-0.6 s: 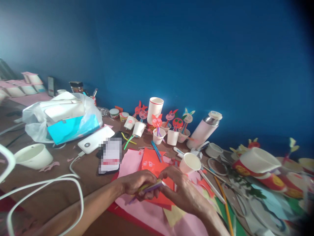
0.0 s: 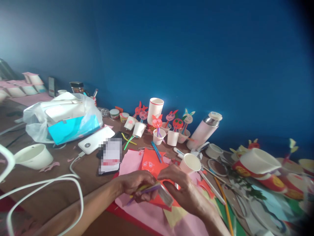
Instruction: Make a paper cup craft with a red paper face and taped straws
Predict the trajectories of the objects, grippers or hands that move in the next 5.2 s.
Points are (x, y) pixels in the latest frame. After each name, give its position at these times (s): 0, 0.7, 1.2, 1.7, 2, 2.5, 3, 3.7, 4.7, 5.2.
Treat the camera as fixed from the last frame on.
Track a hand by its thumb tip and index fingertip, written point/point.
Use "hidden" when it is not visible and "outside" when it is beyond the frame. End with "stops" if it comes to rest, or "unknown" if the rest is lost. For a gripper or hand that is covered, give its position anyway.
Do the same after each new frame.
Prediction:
yellow and purple straws: (146, 189) (145, 191) (143, 192) (142, 193) (145, 186) (155, 180) (155, 177) (146, 175) (145, 170) (150, 164)
roll of clear tape: (166, 196) hidden hidden hidden (164, 193) (166, 187) (167, 188) (162, 172) (166, 174) (164, 175)
left hand: (153, 183)/(153, 199) (151, 185)/(152, 198) (152, 186)/(152, 199) (153, 187)/(151, 201) (158, 171)/(152, 193) (160, 181)/(162, 179) (160, 176)/(160, 182) (159, 164)/(157, 171) (155, 159)/(153, 167) (155, 162)/(152, 170)
right hand: (166, 182)/(157, 180) (161, 189)/(154, 186) (160, 190)/(154, 188) (161, 191)/(157, 193) (164, 184)/(161, 189) (168, 177)/(166, 184) (168, 175)/(163, 176) (162, 173)/(165, 178) (163, 173)/(170, 180) (162, 179)/(164, 174)

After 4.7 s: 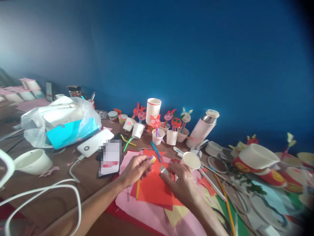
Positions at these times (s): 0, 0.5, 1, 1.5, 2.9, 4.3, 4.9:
yellow and purple straws: (145, 170) (149, 165) (152, 166) (150, 173) (144, 172) (149, 167) (150, 168)
roll of clear tape: (165, 173) (164, 175) (163, 177) (163, 177) (164, 175) (160, 169) (160, 171)
left hand: (153, 159)/(152, 167) (153, 162)/(151, 170) (157, 165)/(155, 172) (159, 167)/(157, 176) (152, 158)/(154, 163) (156, 168)/(156, 165) (155, 171)/(157, 168)
right hand: (163, 172)/(170, 179) (162, 179)/(164, 174) (162, 168)/(162, 173) (163, 169)/(164, 176) (163, 177)/(164, 176) (164, 172)/(162, 172) (166, 178)/(163, 179)

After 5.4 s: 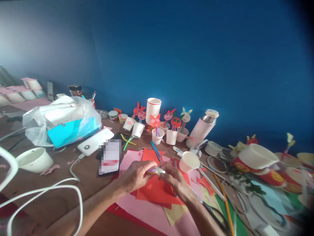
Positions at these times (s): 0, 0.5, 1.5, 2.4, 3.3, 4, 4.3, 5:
yellow and purple straws: (151, 170) (152, 171) (153, 168) (151, 169) (150, 168) (150, 169) (151, 170) (148, 164)
roll of clear tape: (159, 170) (160, 173) (162, 171) (160, 172) (159, 171) (159, 172) (159, 173) (156, 161)
left hand: (156, 172)/(158, 169) (156, 174)/(158, 172) (158, 170)/(162, 169) (155, 172)/(160, 169) (155, 171)/(157, 170) (156, 172)/(157, 171) (156, 173)/(158, 172) (151, 164)/(153, 162)
right hand: (162, 174)/(161, 177) (164, 176)/(162, 178) (166, 175)/(164, 175) (163, 178)/(160, 174) (164, 179)/(159, 173) (162, 176)/(157, 172) (164, 178)/(159, 176) (167, 168)/(162, 166)

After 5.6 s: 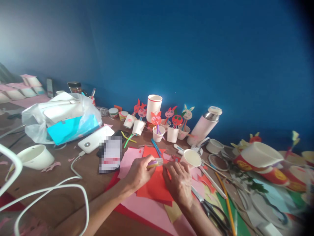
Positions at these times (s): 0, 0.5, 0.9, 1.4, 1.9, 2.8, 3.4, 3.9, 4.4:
roll of clear tape: (158, 162) (160, 164) (159, 162) (162, 169) (162, 170) (161, 168) (159, 161) stops
right hand: (166, 168)/(163, 168) (171, 167)/(168, 169) (166, 165)/(166, 167) (170, 173)/(165, 169) (167, 174)/(164, 171) (166, 172)/(164, 169) (169, 167)/(165, 165) (168, 167)/(163, 168) (170, 161)/(168, 167)

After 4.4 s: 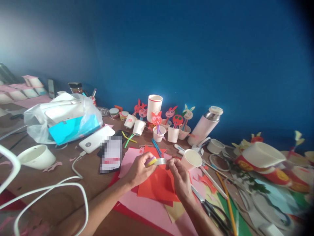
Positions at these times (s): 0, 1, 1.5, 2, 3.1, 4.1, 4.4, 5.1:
yellow and purple straws: (150, 163) (144, 174) (145, 175) (145, 180) (152, 171) (151, 170) (150, 169) (153, 170)
roll of clear tape: (160, 161) (160, 167) (161, 174) (164, 181) (164, 178) (170, 179) (170, 182) (169, 184)
left hand: (157, 163)/(152, 166) (157, 166)/(153, 166) (158, 171)/(154, 172) (161, 177)/(155, 177) (163, 172)/(156, 173) (158, 161)/(157, 166) (162, 166)/(160, 167) (161, 169)/(163, 171)
right hand: (171, 161)/(169, 167) (172, 162)/(171, 160) (169, 172)/(165, 165) (168, 171)/(167, 173) (168, 164)/(167, 167) (172, 160)/(171, 164) (167, 164)/(167, 169) (165, 166)/(165, 172)

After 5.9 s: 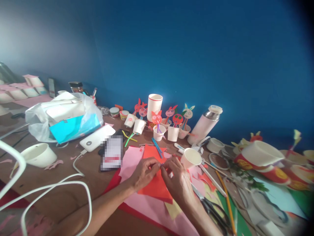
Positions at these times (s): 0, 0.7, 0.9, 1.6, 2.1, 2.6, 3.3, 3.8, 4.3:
yellow and purple straws: (153, 168) (150, 172) (150, 171) (152, 168) (152, 168) (151, 168) (150, 170) (149, 172) (146, 173)
roll of clear tape: hidden hidden (166, 181) (166, 182) (166, 182) (164, 181) (162, 179) (163, 178) (158, 176)
left hand: (160, 164)/(158, 174) (158, 164)/(156, 170) (158, 161)/(156, 170) (160, 162)/(161, 170) (161, 163)/(160, 171) (160, 163)/(160, 169) (157, 161)/(155, 168) stops
right hand: (165, 168)/(164, 171) (163, 168)/(163, 172) (165, 167)/(163, 170) (165, 165)/(165, 172) (165, 166)/(164, 172) (164, 165)/(164, 171) (162, 169)/(162, 158) (162, 167)/(161, 159) (161, 167)/(161, 160)

